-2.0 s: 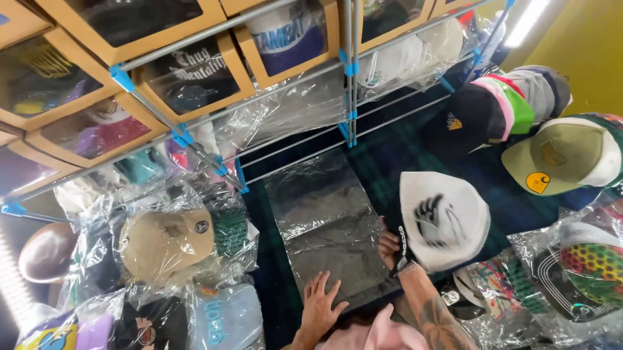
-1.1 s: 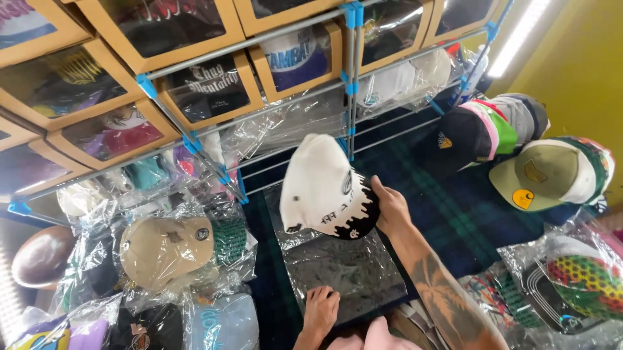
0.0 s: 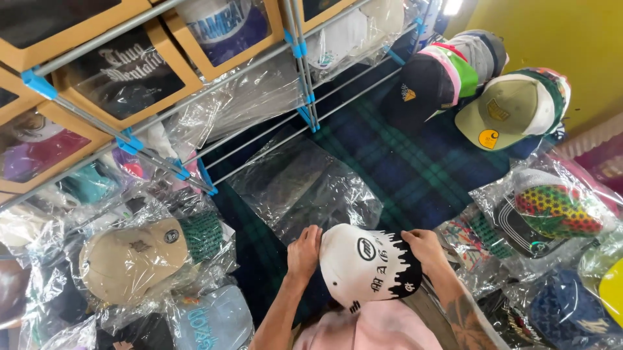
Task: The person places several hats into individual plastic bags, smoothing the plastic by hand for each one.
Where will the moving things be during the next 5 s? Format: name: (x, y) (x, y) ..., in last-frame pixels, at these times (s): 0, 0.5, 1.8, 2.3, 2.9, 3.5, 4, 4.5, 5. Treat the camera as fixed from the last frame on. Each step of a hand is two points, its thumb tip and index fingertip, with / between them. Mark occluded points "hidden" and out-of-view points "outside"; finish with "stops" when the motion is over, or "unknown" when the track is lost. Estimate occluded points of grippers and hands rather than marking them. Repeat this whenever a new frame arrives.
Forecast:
white cap with black drip-pattern brim: (368, 264) (351, 233) (308, 206) (304, 211) (290, 206) (298, 185) (299, 193) (290, 179) (304, 185)
clear plastic bag: (307, 194) (294, 195) (281, 191) (285, 195) (285, 197) (312, 203) (312, 214) (315, 201) (323, 219)
left hand: (322, 229)/(316, 238) (312, 236)/(313, 239) (314, 232)/(309, 218) (298, 247)/(288, 239) (334, 213)/(332, 185) (383, 247)/(377, 241) (324, 240)/(286, 232) (337, 259)/(325, 251) (296, 268)/(296, 267)
right hand: (400, 232)/(400, 235) (394, 227)/(400, 234) (348, 221)/(345, 216) (346, 223)/(341, 221) (331, 225)/(327, 214) (327, 201)/(320, 199) (328, 226)/(338, 208) (327, 195)/(325, 198) (336, 202)/(340, 203)

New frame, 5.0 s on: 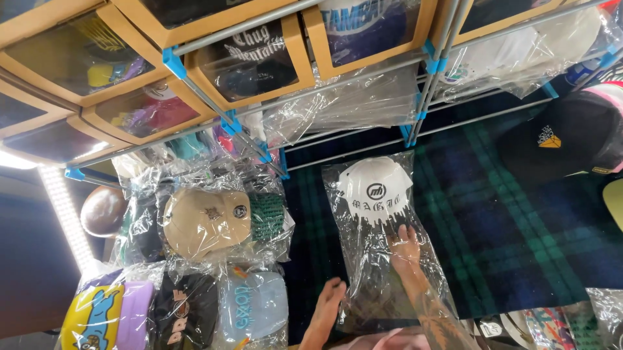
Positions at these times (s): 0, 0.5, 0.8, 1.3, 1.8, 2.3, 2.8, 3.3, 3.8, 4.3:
white cap with black drip-pattern brim: (376, 196) (371, 199) (372, 201) (370, 209) (375, 212) (378, 228) (364, 249) stops
clear plastic bag: (385, 238) (380, 246) (377, 247) (378, 250) (384, 255) (382, 258) (361, 247) stops
left hand: (344, 284)/(342, 279) (338, 249)/(337, 249) (341, 234)/(338, 236) (355, 270)/(324, 250) (340, 254)/(316, 237) (331, 233)/(324, 219) (334, 286)/(335, 277) (357, 263)/(330, 241) (358, 265)/(331, 242) (349, 262)/(313, 255)
right hand: (404, 226)/(408, 226) (386, 317)/(391, 308) (418, 234)/(428, 232) (412, 249)/(419, 239) (420, 243)/(419, 249) (429, 218)/(427, 210) (427, 278)/(423, 273) (378, 257)/(392, 228) (378, 258)/(392, 228) (405, 256)/(427, 244)

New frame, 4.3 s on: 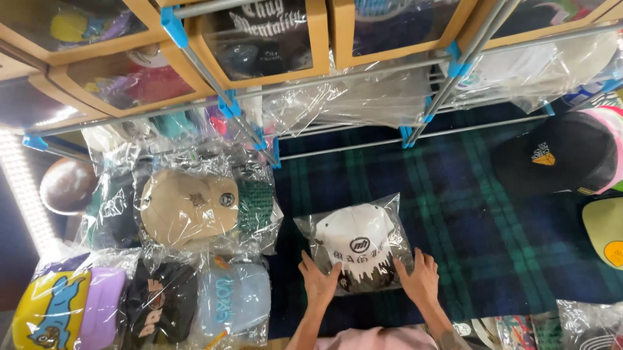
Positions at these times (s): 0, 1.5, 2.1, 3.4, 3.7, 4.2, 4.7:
white cap with black drip-pattern brim: (357, 245) (351, 212) (357, 219) (110, 304) (95, 311) (122, 287) (122, 287)
clear plastic bag: (355, 245) (360, 216) (353, 225) outside outside (142, 305) (142, 305)
left hand: (339, 260)/(302, 249) (319, 240)/(319, 224) (328, 245)/(329, 239) (101, 293)/(64, 289) (102, 297)/(59, 297) (326, 212)/(324, 199) (383, 121)/(397, 92)
right hand: (394, 258)/(415, 247) (379, 261)/(381, 233) (394, 247)/(393, 229) (178, 279)/(185, 275) (253, 264)/(257, 263) (349, 192)/(348, 194) (410, 126)/(409, 124)

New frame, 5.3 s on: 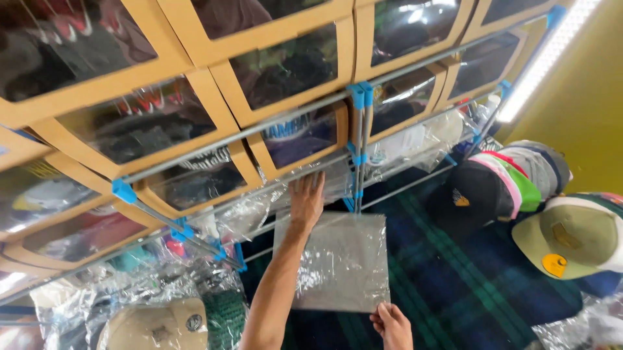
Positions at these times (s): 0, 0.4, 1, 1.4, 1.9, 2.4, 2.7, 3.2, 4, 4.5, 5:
clear plastic bag: (336, 261) (342, 304) (353, 308) (364, 314) (354, 335) (367, 332) (355, 337) (345, 321) (336, 300) (322, 286) (322, 286)
olive and white cap with orange sticker: (567, 238) (567, 238) (567, 238) (567, 238) (567, 238) (567, 238) (567, 238) (567, 238) (567, 238) (567, 238) (553, 242)
left hand: (321, 195)/(322, 177) (324, 282)/(316, 263) (321, 304)/(327, 297) (359, 344)/(358, 341) (369, 327)/(371, 318) (354, 317)/(358, 317) (337, 313)/(342, 314) (278, 274)/(281, 275) (331, 321)/(314, 300) (465, 260)/(459, 240) (515, 245)/(492, 242)
right hand: (380, 302)/(376, 308) (399, 325)/(395, 327) (397, 315)/(413, 309) (388, 306)/(381, 312) (380, 323)/(369, 329) (367, 340)/(363, 339) (356, 339)/outside (431, 332)/(429, 339) outside (498, 282)/(494, 286) (540, 270)/(546, 279)

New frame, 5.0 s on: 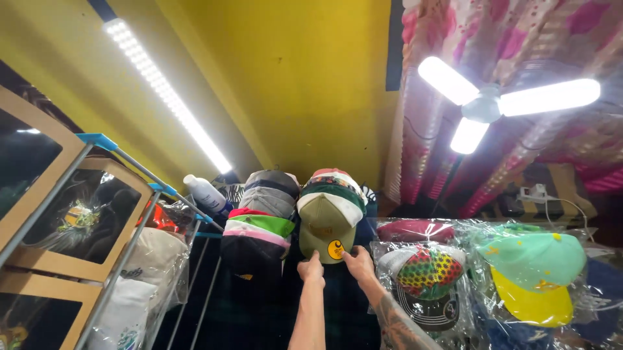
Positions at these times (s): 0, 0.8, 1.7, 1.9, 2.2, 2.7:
olive and white cap with orange sticker: (327, 227) outside outside outside outside outside
left hand: (317, 248)/(308, 258) outside outside outside outside outside
right hand: (340, 252)/(351, 248) outside outside outside outside outside

